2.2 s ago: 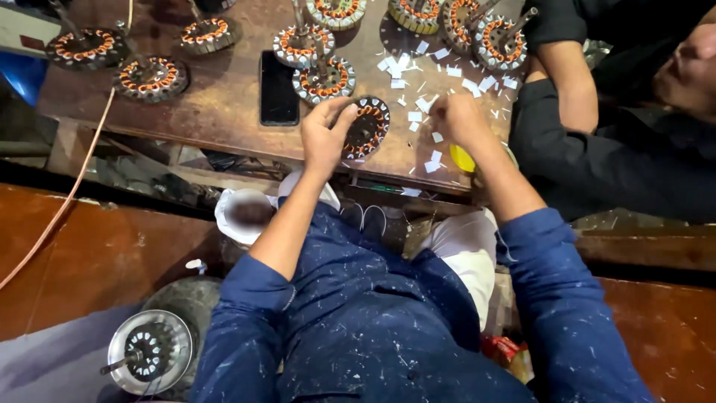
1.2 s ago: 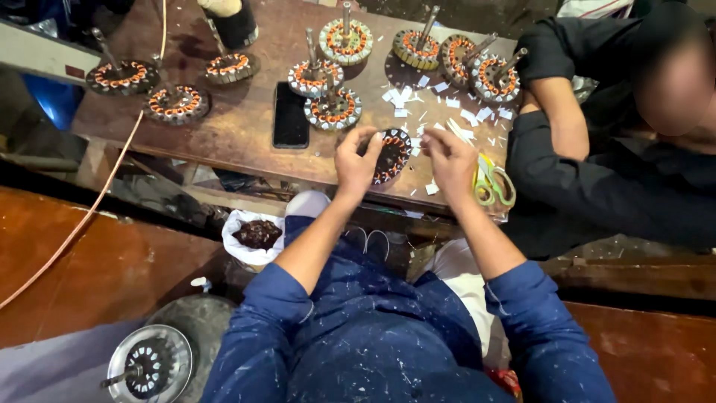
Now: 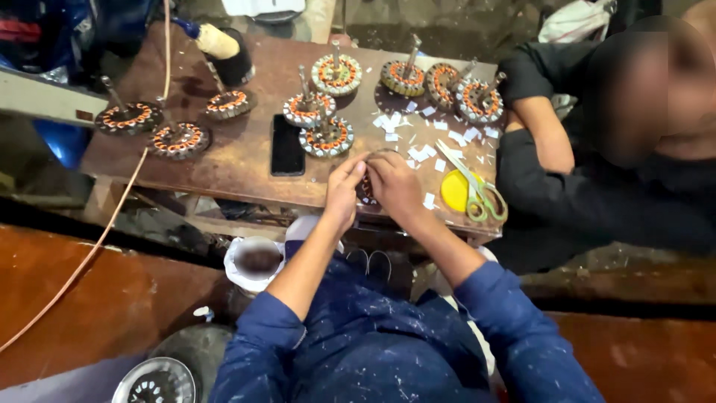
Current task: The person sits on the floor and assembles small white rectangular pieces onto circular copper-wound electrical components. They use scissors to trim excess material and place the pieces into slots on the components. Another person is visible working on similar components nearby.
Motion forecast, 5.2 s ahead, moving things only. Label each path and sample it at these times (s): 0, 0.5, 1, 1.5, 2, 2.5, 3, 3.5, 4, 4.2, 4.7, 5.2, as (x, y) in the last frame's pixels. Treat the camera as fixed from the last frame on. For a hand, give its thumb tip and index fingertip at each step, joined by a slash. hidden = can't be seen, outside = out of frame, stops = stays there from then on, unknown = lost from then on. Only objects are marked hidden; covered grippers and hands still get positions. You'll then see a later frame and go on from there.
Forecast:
dark copper-wound stator: (370, 180) (376, 179) (379, 176) (382, 170) (377, 180) (382, 169) (383, 177) (379, 178) stops
small white paper piece: hidden hidden (422, 207) (394, 173) (381, 165) hidden hidden hidden hidden hidden hidden hidden
small white paper piece: hidden hidden hidden hidden hidden (427, 197) (431, 206) (389, 166) (374, 159) hidden hidden hidden
left hand: (361, 165)/(368, 155) (363, 160)/(365, 152) (369, 161)/(359, 149) (389, 172)/(388, 170) (374, 166)/(382, 162) (367, 160)/(370, 150) (370, 164)/(374, 156) (363, 167)/(371, 155) stops
right hand: (369, 168)/(370, 163) (381, 161)/(389, 147) (429, 207)/(422, 200) (396, 178)/(398, 166) (385, 171)/(388, 167) (437, 158)/(436, 151) (434, 208)/(430, 200) (393, 172)/(393, 164) (378, 163)/(381, 159) (377, 164)/(379, 160) (378, 156)/(383, 153) (377, 165)/(379, 160)

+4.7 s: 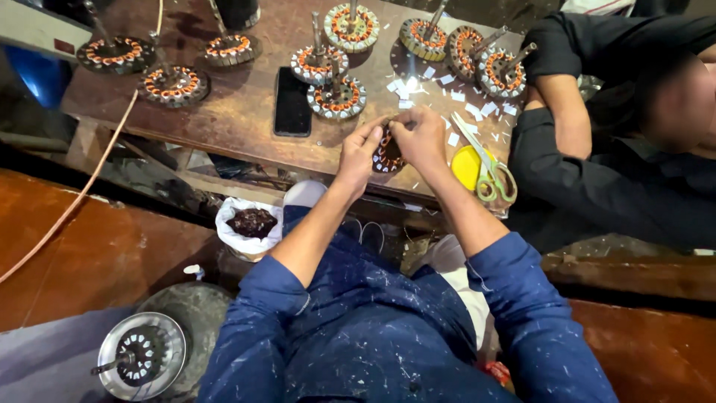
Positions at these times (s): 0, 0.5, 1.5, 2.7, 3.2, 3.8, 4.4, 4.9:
small white paper piece: hidden hidden hidden (444, 164) (409, 148) (395, 129) hidden hidden
left hand: (380, 130)/(389, 120) (377, 131)/(388, 122) (403, 137)/(403, 137) (388, 128)/(386, 111) (405, 151)/(403, 144) (382, 133)/(392, 122) (384, 135)/(393, 124) (383, 133)/(380, 123)
right hand: (395, 125)/(400, 122) (394, 134)/(396, 129) (410, 144)/(412, 128) (449, 169)/(452, 158) (418, 152)/(411, 148) (398, 132)/(399, 128) (397, 135)/(397, 129) (442, 158)/(440, 149)

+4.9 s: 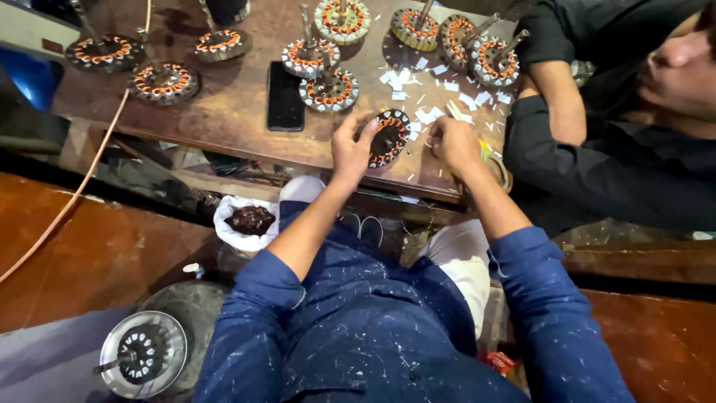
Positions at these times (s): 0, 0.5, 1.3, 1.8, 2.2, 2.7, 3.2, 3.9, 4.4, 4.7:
dark copper-wound stator: (385, 138) (383, 137) (379, 135) (379, 140) (403, 147) (402, 147) (397, 142) (398, 139) (386, 136) (384, 140)
small white paper piece: (431, 141) (389, 120) hidden hidden hidden hidden hidden hidden hidden hidden
left hand: (375, 120)/(371, 110) (384, 116)/(391, 121) (370, 118)/(378, 110) (371, 122)/(380, 111) (396, 153)/(409, 140) (388, 134)/(400, 129) (397, 139)/(396, 125) (385, 124)/(389, 112) (374, 117)/(378, 108) (373, 118)/(380, 109)
right hand: (436, 143)/(434, 134) (391, 133)/(396, 122) (387, 117)/(389, 113) (384, 125)/(385, 117) (412, 157)/(419, 128) (407, 146)/(417, 125) (409, 145)/(415, 118) (408, 130)/(419, 116) (389, 118)/(392, 113) (385, 127)/(386, 117)

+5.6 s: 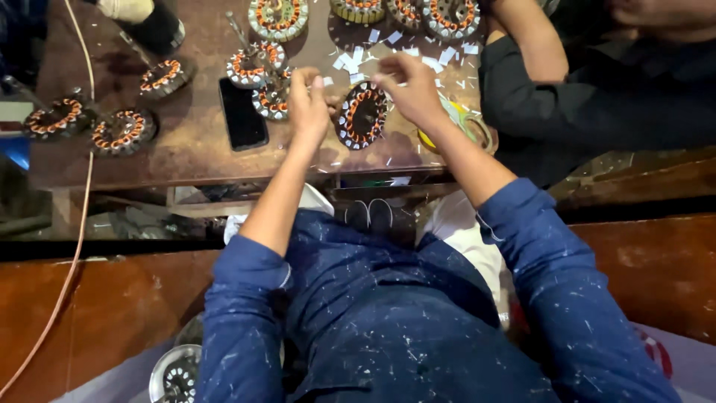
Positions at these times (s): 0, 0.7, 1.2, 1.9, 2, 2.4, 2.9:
dark copper-wound stator: (361, 115) (327, 132) (329, 127) (350, 114) (347, 115) (345, 123) (348, 124)
green-handled scissors: (462, 118) (462, 118) (462, 118) (462, 118) (462, 118) (438, 110) (390, 147)
small white paper piece: hidden hidden hidden (370, 108) (371, 102) (352, 94) (357, 98)
left hand: (319, 76)/(319, 72) (309, 135)/(301, 119) (329, 138)/(293, 116) (364, 113)/(359, 100) (361, 104)/(358, 94) (349, 99)/(349, 85) (355, 103)/(355, 88)
right hand: (377, 77)/(381, 63) (380, 107)/(378, 95) (367, 66)/(351, 46) (382, 107)/(375, 103) (401, 106)/(396, 97) (449, 144)/(451, 101) (382, 181)/(386, 138)

